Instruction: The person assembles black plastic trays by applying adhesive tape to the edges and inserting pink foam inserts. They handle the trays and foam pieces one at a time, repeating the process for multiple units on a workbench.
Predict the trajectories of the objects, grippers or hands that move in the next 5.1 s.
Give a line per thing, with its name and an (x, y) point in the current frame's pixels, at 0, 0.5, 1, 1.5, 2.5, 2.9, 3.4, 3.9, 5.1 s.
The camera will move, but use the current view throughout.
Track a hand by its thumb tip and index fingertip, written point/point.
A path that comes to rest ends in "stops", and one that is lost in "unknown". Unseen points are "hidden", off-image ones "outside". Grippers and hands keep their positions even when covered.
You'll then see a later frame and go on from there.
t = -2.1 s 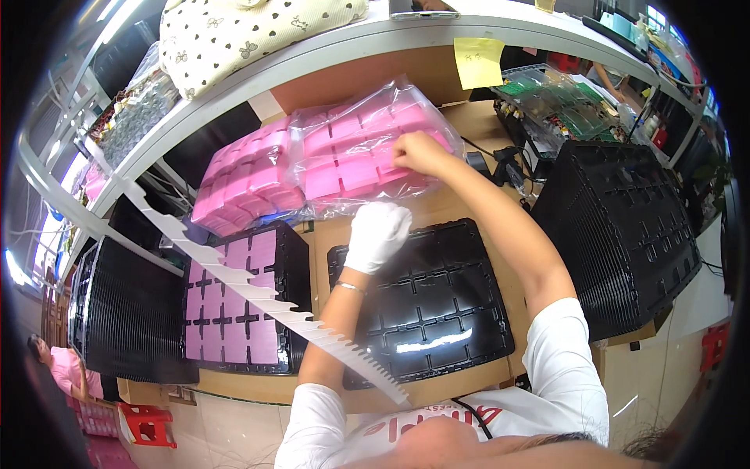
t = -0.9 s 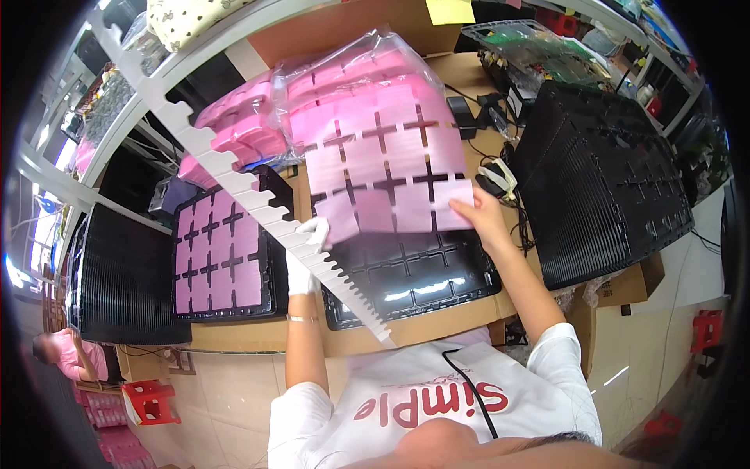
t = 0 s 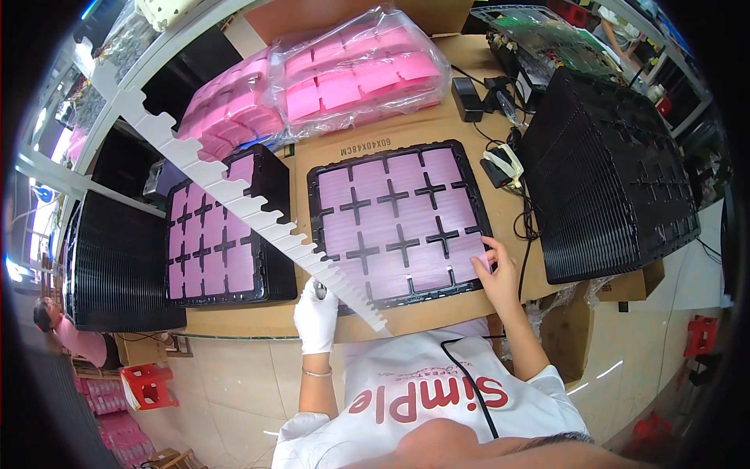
pink foam insert sheet: (398, 223) (398, 223) (399, 223) (398, 222) (370, 257) (212, 240) (210, 232) stops
black plastic tray: (400, 226) (400, 226) (400, 226) (400, 226) (366, 268) (213, 244) (212, 236) stops
stack of black plastic trays: (615, 168) (615, 168) (615, 168) (615, 168) (615, 168) (615, 168) (615, 168) (615, 168) (648, 161)
black plastic tray: (635, 158) (635, 158) (635, 158) (635, 158) (635, 158) (635, 158) (635, 158) (635, 158) (659, 123)
left hand: (334, 286)/(324, 279) (322, 250)/(304, 244) (349, 191)/(334, 178) (346, 307)/(346, 295) (313, 338)/(303, 335) (150, 297)/(152, 292) (282, 279)/(273, 253) (292, 230)/(284, 209) (645, 205)/(694, 199)
right hand: (474, 261)/(483, 240) (482, 241)/(493, 221) (431, 175)/(439, 155) (482, 287)/(479, 274) (511, 265)/(509, 244) (493, 263)/(490, 243) (472, 269)/(470, 249) (538, 306)/(535, 290) (642, 172)/(635, 159)

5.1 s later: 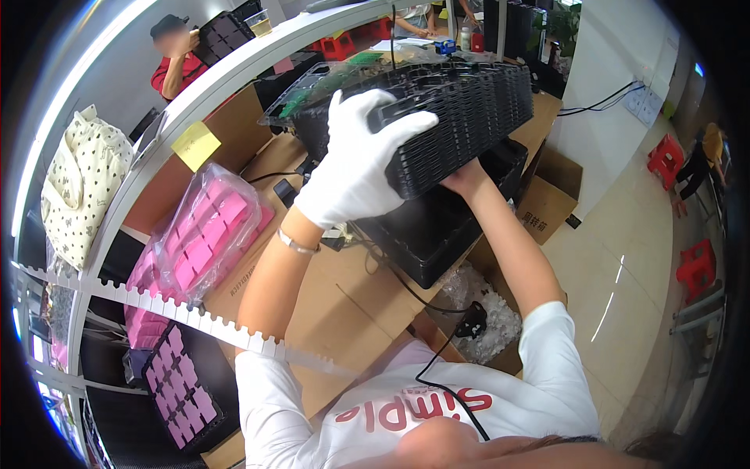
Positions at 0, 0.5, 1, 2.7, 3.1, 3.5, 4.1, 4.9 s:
stack of black plastic trays: (428, 123) (394, 166) (291, 308) (284, 313) stops
black plastic tray: (410, 84) (389, 157) (281, 301) (279, 310) stops
long white strip of adhesive tape tabs: (182, 314) (182, 314) (182, 314) (182, 314) (171, 406) (177, 368) (163, 352) (186, 314)
left hand: (402, 180)/(428, 125) (343, 296)/(361, 315) (290, 423)/(259, 413) (247, 430)/(214, 448) (277, 409)/(252, 403) (245, 402)/(245, 396) (240, 387)/(240, 384) (244, 387)/(244, 384)
right hand: (441, 133)/(426, 130) (462, 128)/(442, 123) (339, 234)/(318, 233) (306, 445)/(303, 435) (317, 464)/(317, 457) (294, 406)/(284, 391) (255, 390)/(249, 391) (222, 304)/(221, 299)

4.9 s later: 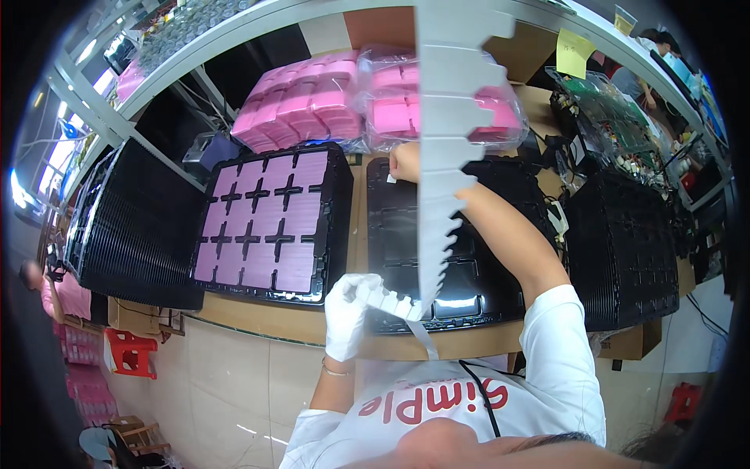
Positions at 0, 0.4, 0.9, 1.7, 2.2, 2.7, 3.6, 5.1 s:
long white strip of adhesive tape tabs: (443, 176) (377, 176) (378, 180) (313, 172) (289, 172) (336, 168) (336, 194) (346, 195)
left hand: (375, 284)/(373, 279) (376, 293)/(370, 280) (382, 287)/(381, 282) (438, 278)/(435, 276) (418, 270)/(415, 272) (423, 282)/(419, 277) (367, 299)/(370, 305) (429, 300)/(426, 299)
right hand: (395, 173)/(397, 168) (395, 166)/(396, 163) (421, 161)/(415, 161) (467, 295)/(470, 292) (522, 161)/(521, 165) (447, 304)/(455, 306) (423, 320)/(409, 311) (475, 319)/(465, 323)

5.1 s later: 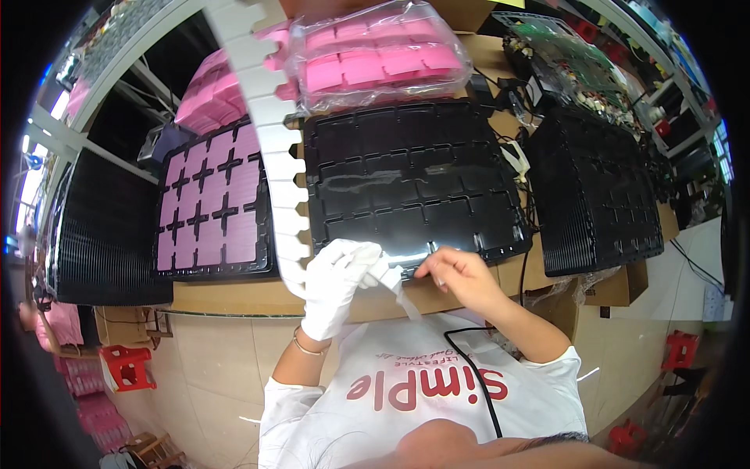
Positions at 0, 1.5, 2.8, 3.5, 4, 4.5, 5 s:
long white strip of adhesive tape tabs: (278, 158) (273, 108) (302, 132) (324, 127) (308, 126) (305, 129) (302, 130)
left hand: (373, 252)/(371, 252) (379, 250)/(373, 249) (406, 249)/(398, 252) (418, 248)/(410, 250) (415, 246)/(408, 248) (412, 247)/(406, 247) (402, 261)/(397, 260)
right hand: (429, 268)/(420, 274) (461, 117)/(466, 113) (417, 254)/(417, 253) (441, 280)/(442, 276) (500, 224)/(506, 223) (497, 225)/(505, 221) (528, 284)/(532, 282)

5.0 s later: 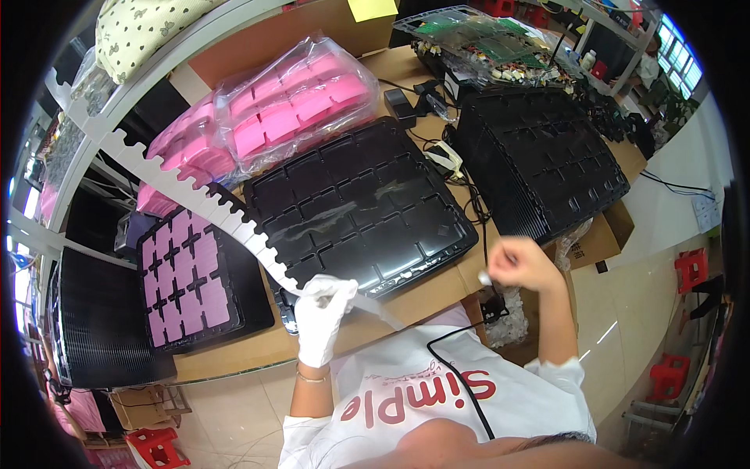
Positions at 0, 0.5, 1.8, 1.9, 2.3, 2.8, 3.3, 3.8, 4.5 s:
pink foam insert sheet: hidden hidden (283, 111) (283, 111) (278, 117) (303, 135) (356, 211) (350, 215) (348, 215)
long white strip of adhesive tape tabs: (211, 209) (202, 231) (185, 196) stops
clear plastic bag of pink foam sheets: (298, 106) (298, 106) (289, 97) (292, 96) (282, 94) (290, 101) stops
left hand: (353, 289)/(349, 290) (335, 389)/(341, 347) (328, 136)/(322, 137) (330, 133)/(324, 125) (310, 131)/(293, 119) (233, 162)/(249, 154) (297, 269)/(275, 256) (291, 285)/(267, 270) (271, 238)/(249, 228)
right hand: (490, 273)/(494, 270) (525, 289)/(527, 281) (312, 109)/(313, 103) (309, 106)/(312, 101) (289, 59)/(292, 56) (366, 107)/(366, 106) (434, 207)/(446, 188) (428, 212)/(434, 187) (424, 213)/(424, 189)

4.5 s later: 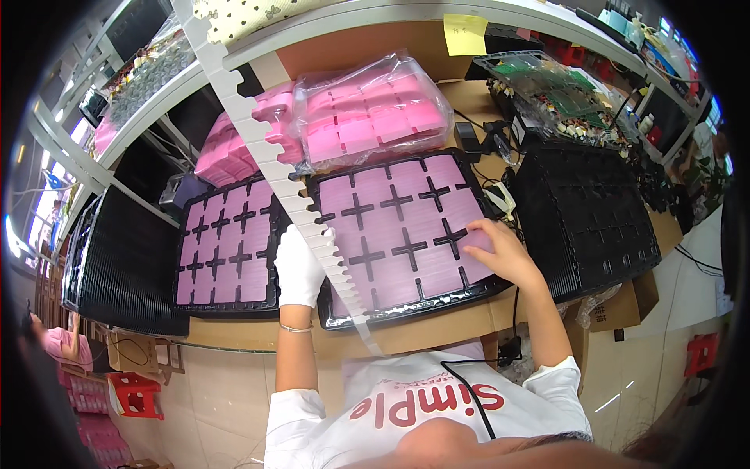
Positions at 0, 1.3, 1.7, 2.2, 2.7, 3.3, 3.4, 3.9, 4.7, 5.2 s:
black plastic tray: (407, 237) (407, 237) (407, 237) (259, 230) (221, 246) stops
pink foam insert sheet: (402, 232) (405, 231) (405, 231) (258, 228) (219, 243) stops
long white strip of adhesive tape tabs: (281, 182) (281, 182) (281, 182) (281, 182) (281, 182) (281, 182) (281, 182) (267, 207) (261, 184) (263, 179)
left hand: (324, 236)/(305, 221) (342, 311)/(336, 302) (335, 299)/(307, 282) (183, 278)/(177, 269) (201, 285)/(180, 272) (321, 311)/(314, 283) (370, 306)/(356, 284) (344, 278)/(343, 276) (320, 267)/(321, 266) (322, 266)/(323, 270)
right hand: (471, 245)/(476, 224) (495, 283)/(494, 268) (500, 262)/(501, 233) (519, 271)/(512, 238) (495, 271)/(488, 243) (440, 290)/(434, 274) (395, 304)/(391, 286) (372, 301)/(374, 295) (334, 191)/(336, 188) (334, 190)/(337, 186)

